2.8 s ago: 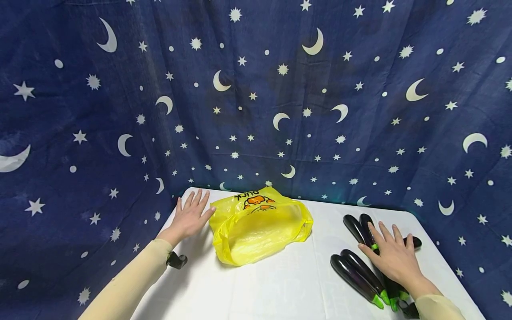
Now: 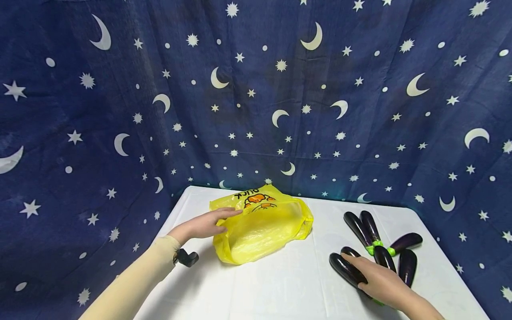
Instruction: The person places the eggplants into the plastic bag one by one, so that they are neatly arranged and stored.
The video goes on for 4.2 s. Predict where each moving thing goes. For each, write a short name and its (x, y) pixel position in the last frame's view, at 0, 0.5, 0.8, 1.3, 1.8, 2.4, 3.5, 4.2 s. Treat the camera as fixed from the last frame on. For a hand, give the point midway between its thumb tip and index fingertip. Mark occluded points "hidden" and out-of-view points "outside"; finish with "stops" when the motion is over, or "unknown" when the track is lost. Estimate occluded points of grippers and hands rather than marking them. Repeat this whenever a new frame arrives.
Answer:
purple eggplant with green stem: (351, 276) (344, 277) (338, 276) (335, 276) (335, 275) (335, 275) (317, 252) (288, 239)
right hand: (354, 274) (343, 274) (336, 273) (332, 271) (333, 271) (334, 272) (322, 245) (293, 233)

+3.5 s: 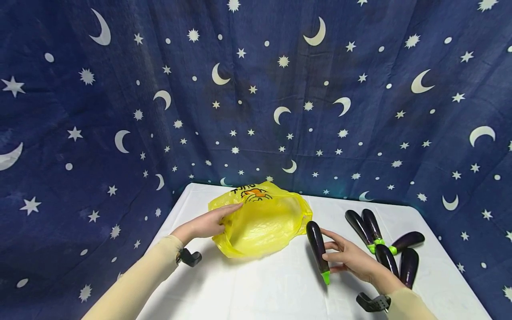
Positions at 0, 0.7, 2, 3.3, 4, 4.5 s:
purple eggplant with green stem: (318, 251) (289, 237) (239, 226) (230, 233) stops
right hand: (323, 244) (294, 231) (242, 216) (241, 220) (252, 220) (263, 223)

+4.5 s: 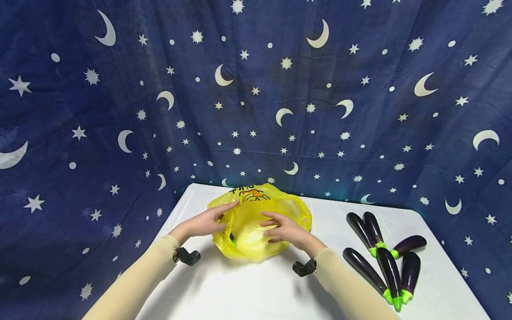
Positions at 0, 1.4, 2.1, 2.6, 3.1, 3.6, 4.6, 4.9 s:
right hand: (264, 224) (337, 216) (360, 225) (361, 251) (362, 258) (365, 262) (359, 259) (360, 258)

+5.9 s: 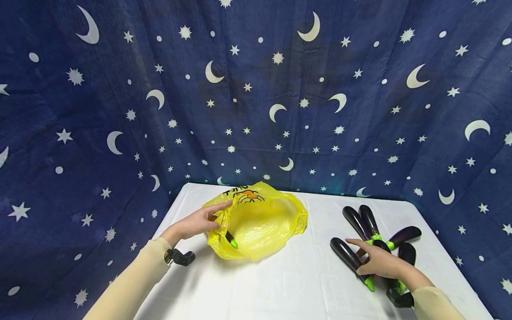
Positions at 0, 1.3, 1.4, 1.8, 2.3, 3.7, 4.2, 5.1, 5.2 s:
purple eggplant with green stem: (351, 261) (351, 261) (352, 261) (347, 255) (336, 242) (297, 235) (283, 234) (256, 227) (253, 227)
right hand: (355, 258) (354, 259) (354, 259) (351, 251) (342, 237) (302, 232) (288, 232) (259, 224) (256, 224)

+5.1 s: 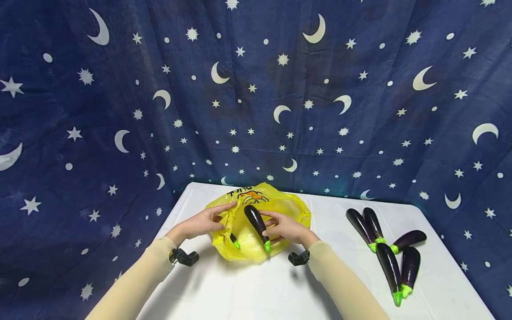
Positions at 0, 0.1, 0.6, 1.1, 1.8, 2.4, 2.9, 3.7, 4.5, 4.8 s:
purple eggplant with green stem: (258, 227) (256, 227) (246, 225) (242, 226) (238, 228) (237, 229) stops
right hand: (262, 224) (259, 224) (247, 222) (242, 220) (237, 223) (236, 225) (239, 227) (250, 229) (276, 230) (291, 230)

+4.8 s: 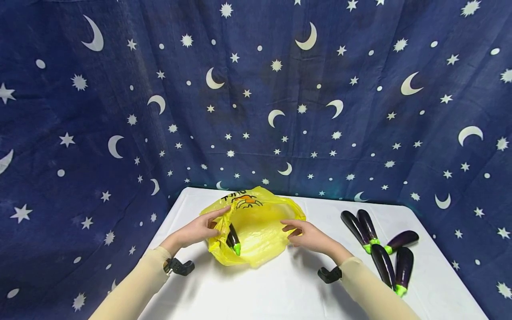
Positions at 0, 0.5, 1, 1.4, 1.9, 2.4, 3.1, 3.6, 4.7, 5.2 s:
right hand: (287, 233) (313, 228) (334, 229) (351, 229) (371, 231) (391, 236) (414, 248) (415, 260) (414, 269) (414, 270)

